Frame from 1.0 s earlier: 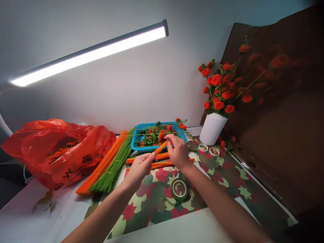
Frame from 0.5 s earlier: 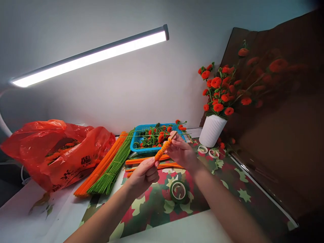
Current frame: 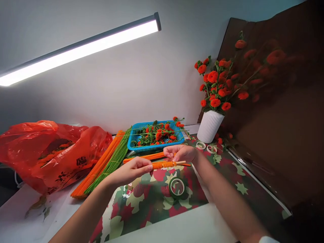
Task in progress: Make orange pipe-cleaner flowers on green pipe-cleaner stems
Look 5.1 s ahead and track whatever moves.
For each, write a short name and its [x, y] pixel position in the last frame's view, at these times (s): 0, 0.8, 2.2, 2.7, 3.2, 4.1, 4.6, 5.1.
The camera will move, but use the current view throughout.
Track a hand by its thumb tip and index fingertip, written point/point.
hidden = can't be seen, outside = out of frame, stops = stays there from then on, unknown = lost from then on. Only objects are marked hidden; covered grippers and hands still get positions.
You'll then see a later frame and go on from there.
coiled orange pipe cleaner: [162, 165] [162, 149] [173, 164] [154, 165] [158, 191] [158, 193] [163, 198] [157, 201]
thin wooden stick: [168, 164] [163, 148] [175, 162] [155, 164] [159, 190] [159, 192] [166, 199] [160, 202]
left hand: [154, 168]/[149, 178] [158, 157]/[159, 166] [165, 171]/[161, 182] [148, 177]/[147, 186] [148, 196]/[141, 214] [146, 195]/[143, 204] [144, 195]/[148, 195] [147, 195]/[145, 209]
right hand: [172, 162]/[170, 156] [171, 137]/[173, 139] [184, 153]/[177, 153] [163, 159]/[160, 157] [170, 186]/[167, 188] [168, 191]/[168, 193] [171, 187]/[166, 199] [160, 204]/[165, 216]

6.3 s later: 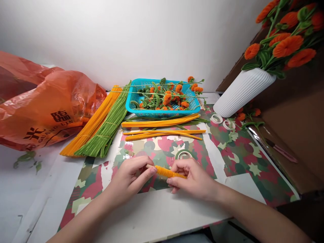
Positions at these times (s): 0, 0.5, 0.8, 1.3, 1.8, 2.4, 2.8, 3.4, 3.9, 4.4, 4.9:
coiled orange pipe cleaner: [167, 173] [167, 174] [167, 173] [159, 173] [154, 166] [153, 169] [153, 169] [153, 164] [154, 164] [154, 164] [153, 167]
thin wooden stick: [168, 173] [165, 173] [165, 173] [164, 177] [156, 168] [155, 171] [155, 170] [156, 166] [156, 166] [156, 166] [154, 169]
left hand: [153, 166]/[150, 180] [155, 169]/[158, 168] [154, 169]/[158, 168] [159, 176]/[161, 167] [158, 168]/[157, 166] [162, 174]/[161, 166] [160, 179]/[159, 167] [162, 170]/[161, 163] [160, 171]/[157, 165] [160, 169]/[157, 162] [141, 148]/[145, 140]
right hand: [164, 183]/[172, 183] [165, 181]/[167, 181] [168, 179]/[168, 182] [165, 179]/[163, 183] [165, 176]/[164, 189] [164, 177]/[166, 192] [165, 180]/[167, 194] [164, 174]/[166, 186] [165, 174]/[166, 186] [164, 173]/[166, 186] [169, 178]/[157, 195]

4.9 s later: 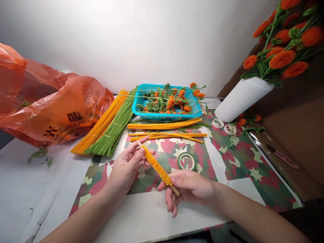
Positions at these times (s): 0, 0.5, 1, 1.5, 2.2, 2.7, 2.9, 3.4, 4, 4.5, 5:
coiled orange pipe cleaner: [157, 167] [163, 178] [166, 180] [155, 165] [154, 159] [153, 160] [153, 161] [154, 160] [149, 166] [144, 164] [100, 146]
thin wooden stick: [158, 168] [165, 181] [167, 183] [155, 165] [154, 160] [154, 161] [153, 161] [155, 162] [149, 166] [147, 166] [166, 156]
left hand: [146, 148]/[149, 141] [159, 162]/[161, 172] [165, 169]/[167, 179] [140, 149]/[147, 148] [158, 162]/[160, 157] [157, 161]/[158, 162] [157, 161]/[158, 162] [157, 159]/[157, 160] [169, 184]/[165, 172] [162, 175]/[155, 162] [137, 151]/[126, 141]
right hand: [172, 178]/[160, 194] [169, 185]/[164, 199] [170, 185]/[165, 200] [172, 173]/[167, 192] [169, 174]/[170, 186] [168, 174]/[170, 187] [168, 175]/[170, 188] [168, 177]/[170, 189] [169, 178]/[175, 194] [169, 179]/[177, 192] [189, 163]/[201, 171]

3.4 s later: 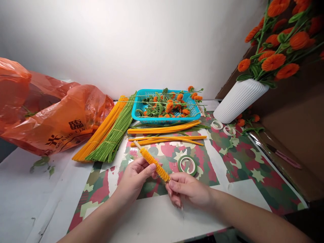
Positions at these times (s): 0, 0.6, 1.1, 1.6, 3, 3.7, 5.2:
coiled orange pipe cleaner: [155, 165] [150, 170] [145, 169] [101, 153] [136, 140] [131, 149] [125, 103]
thin wooden stick: [156, 166] [150, 170] [147, 171] [166, 160] hidden hidden hidden
green pipe-cleaner stem: hidden hidden hidden hidden hidden [293, 82] [185, 108]
left hand: [157, 163]/[158, 164] [170, 188]/[166, 176] [163, 179]/[156, 166] [137, 156]/[127, 146] [149, 148]/[156, 149] [151, 151]/[153, 150] [152, 107]/[153, 103]
right hand: [169, 181]/[171, 194] [170, 183]/[176, 198] [170, 183]/[178, 196] [189, 167]/[202, 174] unknown

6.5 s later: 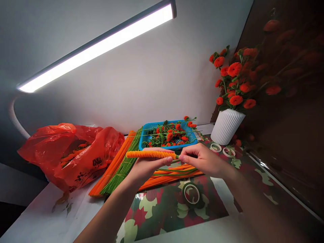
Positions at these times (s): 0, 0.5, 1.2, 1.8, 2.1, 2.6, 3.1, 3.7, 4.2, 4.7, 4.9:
coiled orange pipe cleaner: [151, 155] [145, 150] [150, 156] [147, 153] [145, 152] [147, 153] [144, 151] [143, 155] [146, 158] [150, 157] [149, 157]
left hand: [174, 159]/[173, 156] [166, 151]/[167, 150] [175, 159]/[175, 158] [170, 154]/[170, 153] [168, 153]/[169, 152] [171, 154]/[171, 154] [169, 151]/[168, 150] [172, 154]/[170, 153] [176, 160]/[175, 160] stops
right hand: [179, 156]/[184, 166] [182, 155]/[186, 163] [182, 159]/[184, 169] [187, 159]/[194, 168] [192, 153]/[196, 164] [190, 154]/[193, 165] [181, 154]/[187, 164] [182, 155]/[190, 164] [183, 160]/[189, 170] [184, 159]/[189, 169] [185, 156]/[189, 167]

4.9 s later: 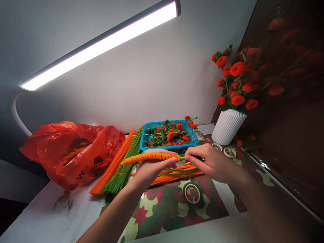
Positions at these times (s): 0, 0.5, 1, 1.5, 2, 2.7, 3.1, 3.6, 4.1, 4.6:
coiled orange pipe cleaner: [150, 156] [152, 158] [149, 155] [152, 154] [148, 155] [146, 150] [147, 153] [157, 146] [180, 193] [165, 152]
green pipe-cleaner stem: [179, 159] [173, 158] [171, 155] [172, 157] [170, 156] [163, 152] [164, 155] [167, 145] [184, 174] [177, 148]
left hand: [178, 158]/[177, 158] [179, 160]/[179, 160] [177, 157]/[176, 156] [179, 160]/[177, 159] [176, 158]/[174, 156] [173, 155]/[172, 154] [176, 156]/[174, 157] [149, 135]/[147, 134] [174, 177]/[175, 181] [171, 154]/[170, 150]
right hand: [187, 156]/[190, 167] [183, 157]/[187, 170] [185, 156]/[192, 169] [182, 160]/[192, 172] [186, 157]/[193, 169] [185, 159]/[194, 170] [185, 158]/[195, 170] [205, 152]/[192, 140] [179, 156]/[174, 158] [182, 147]/[183, 155]

